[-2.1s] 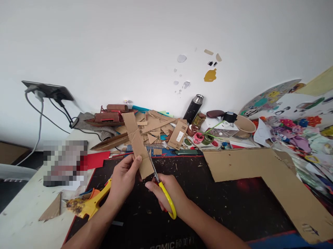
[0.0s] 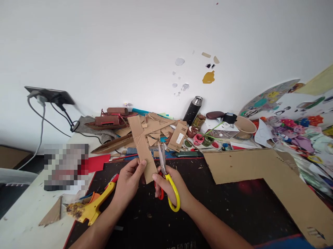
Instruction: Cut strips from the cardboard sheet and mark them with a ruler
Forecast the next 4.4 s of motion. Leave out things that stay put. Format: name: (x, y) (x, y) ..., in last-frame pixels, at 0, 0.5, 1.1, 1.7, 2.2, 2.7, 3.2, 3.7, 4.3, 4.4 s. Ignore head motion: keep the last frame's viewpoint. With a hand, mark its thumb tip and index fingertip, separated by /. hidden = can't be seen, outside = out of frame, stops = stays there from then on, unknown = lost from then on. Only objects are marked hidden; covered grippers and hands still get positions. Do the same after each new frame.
cardboard strip: (142, 149) (138, 153) (143, 154) (141, 155) (134, 174) (140, 186) (144, 194) (149, 196) stops
yellow and red scissors: (166, 176) (169, 179) (170, 177) (167, 180) (165, 186) (157, 186) (155, 188) stops
left hand: (148, 160)/(146, 172) (146, 157)/(146, 162) (152, 161)/(152, 163) (145, 157)/(146, 159) (123, 149)/(132, 153) (139, 157)/(141, 164) (140, 160)/(139, 174) (141, 161)/(140, 176) (143, 161)/(143, 176) (144, 161)/(143, 176)
right hand: (150, 174)/(156, 176) (154, 176)/(159, 178) (158, 172)/(160, 177) (152, 178)/(157, 180) (149, 186)/(153, 188) (141, 187)/(142, 187) (142, 190)/(138, 187) (141, 183)/(137, 190) (146, 182)/(141, 190) (146, 181)/(141, 190)

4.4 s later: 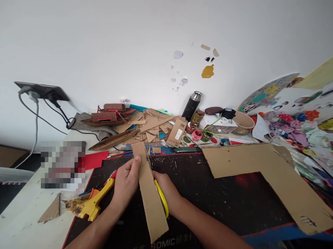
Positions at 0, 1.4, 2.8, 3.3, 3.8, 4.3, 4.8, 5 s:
cardboard strip: (149, 190) (127, 156) (136, 141) (129, 141) (126, 139) (102, 135) (158, 197) (151, 195)
yellow and red scissors: (157, 185) (166, 178) (169, 177) (164, 182) (159, 186) (162, 182) (171, 174) (169, 176)
left hand: (142, 157)/(142, 171) (120, 151)/(115, 167) (142, 152)/(143, 159) (134, 149)/(136, 151) (134, 150)/(134, 155) (133, 152)/(134, 156) (145, 166)/(155, 164) (143, 162)/(151, 155)
right hand: (145, 176)/(141, 185) (154, 174)/(155, 182) (155, 175)/(156, 179) (152, 181)/(149, 183) (144, 194)/(144, 185) (149, 181)/(147, 185) (160, 169)/(158, 175) (156, 173)/(157, 175)

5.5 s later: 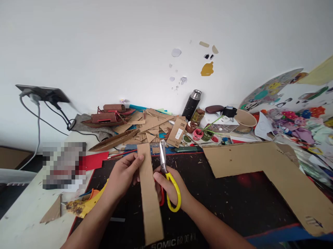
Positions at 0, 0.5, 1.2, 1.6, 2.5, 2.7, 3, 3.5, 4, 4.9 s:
cardboard strip: (150, 192) (150, 187) (146, 183) (147, 186) (147, 186) (147, 186) (148, 186) (150, 186) (151, 188) (151, 192)
yellow and red scissors: (166, 176) (160, 182) (157, 183) (156, 183) (155, 183) (155, 182) (155, 182) (158, 183) stops
left hand: (147, 156)/(143, 166) (146, 155)/(140, 161) (141, 155)/(134, 163) (143, 155)/(137, 161) (144, 156)/(140, 161) (144, 156)/(140, 161) (144, 156)/(140, 161) (145, 157)/(141, 164) (148, 157)/(143, 164) (148, 159)/(142, 168)
right hand: (153, 172)/(154, 177) (149, 188)/(145, 187) (142, 187)/(144, 186) (138, 190)/(145, 185) (134, 194)/(146, 187) (134, 193)/(146, 187) (135, 191)/(145, 187) (143, 186)/(147, 190) (145, 184)/(150, 190) (145, 183)/(149, 186)

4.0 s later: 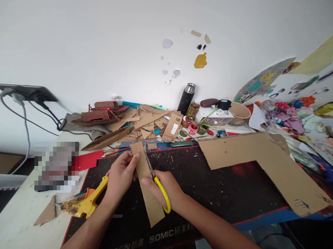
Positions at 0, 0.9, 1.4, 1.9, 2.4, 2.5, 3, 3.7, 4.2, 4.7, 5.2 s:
cardboard strip: (147, 183) (147, 187) (147, 188) (147, 188) (146, 188) (147, 188) (150, 190) (142, 185) (147, 190) (150, 176) (157, 159)
yellow and red scissors: (156, 179) (156, 177) (155, 177) (154, 178) (154, 177) (154, 178) (156, 178) (174, 169) (180, 176) (183, 175) (183, 175)
left hand: (142, 153)/(138, 160) (142, 155)/(137, 164) (142, 155)/(136, 165) (141, 157)/(136, 165) (143, 157)/(137, 165) (144, 157)/(138, 165) (147, 157)/(140, 165) (135, 152)/(132, 157) (145, 156)/(141, 163) (160, 168)/(157, 169) (151, 166)/(155, 165)
right hand: (142, 180)/(146, 185) (140, 179)/(146, 182) (138, 181)/(145, 181) (135, 184)/(145, 179) (135, 184)/(145, 178) (135, 184)/(145, 179) (140, 180)/(145, 182) (167, 175)/(174, 168) (164, 166)/(164, 167) (158, 137)/(161, 148) (176, 131)/(178, 141)

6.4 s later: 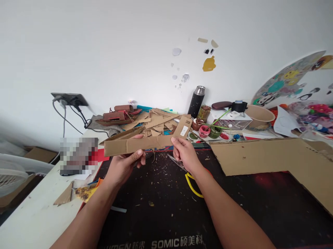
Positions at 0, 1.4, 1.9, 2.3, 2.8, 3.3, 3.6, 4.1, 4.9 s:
cardboard strip: (140, 144) (147, 142) (145, 141) (140, 141) (148, 178) (155, 200) stops
left hand: (145, 149)/(144, 137) (138, 143)/(135, 144) (134, 141)/(132, 142) (133, 141)/(131, 143) (147, 161)/(145, 158) (152, 163)/(148, 167) (170, 147)/(172, 148) (148, 128)/(146, 129) (150, 135)/(154, 140)
right hand: (171, 137)/(176, 148) (174, 135)/(179, 147) (171, 137)/(178, 149) (165, 142)/(172, 152) (178, 132)/(176, 141) (191, 126)/(187, 134) (195, 124)/(190, 133) (196, 123)/(191, 132) (177, 134)/(175, 142)

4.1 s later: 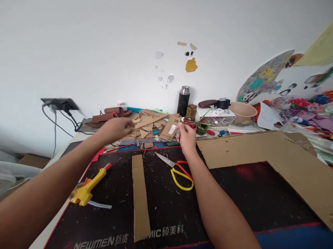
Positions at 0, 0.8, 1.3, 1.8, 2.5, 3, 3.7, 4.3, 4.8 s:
yellow glue gun: (86, 190) (86, 190) (86, 190) (68, 187) (47, 200) (50, 200) (54, 201) stops
clear plastic ruler: (144, 141) (140, 143) (145, 193) (136, 184) (136, 184) (136, 184) (136, 184) (142, 183) (145, 184)
left hand: (135, 128)/(134, 129) (137, 134)/(141, 139) (137, 182)/(150, 179) (105, 177)/(111, 169) (86, 184)/(102, 173) unknown
right hand: (179, 121)/(176, 129) (162, 132)/(161, 140) (157, 139)/(157, 145) (154, 144)/(155, 149) (154, 146)/(155, 149) (153, 147)/(155, 150) (152, 149)/(154, 151) (151, 152)/(152, 154) (150, 154)/(151, 155)

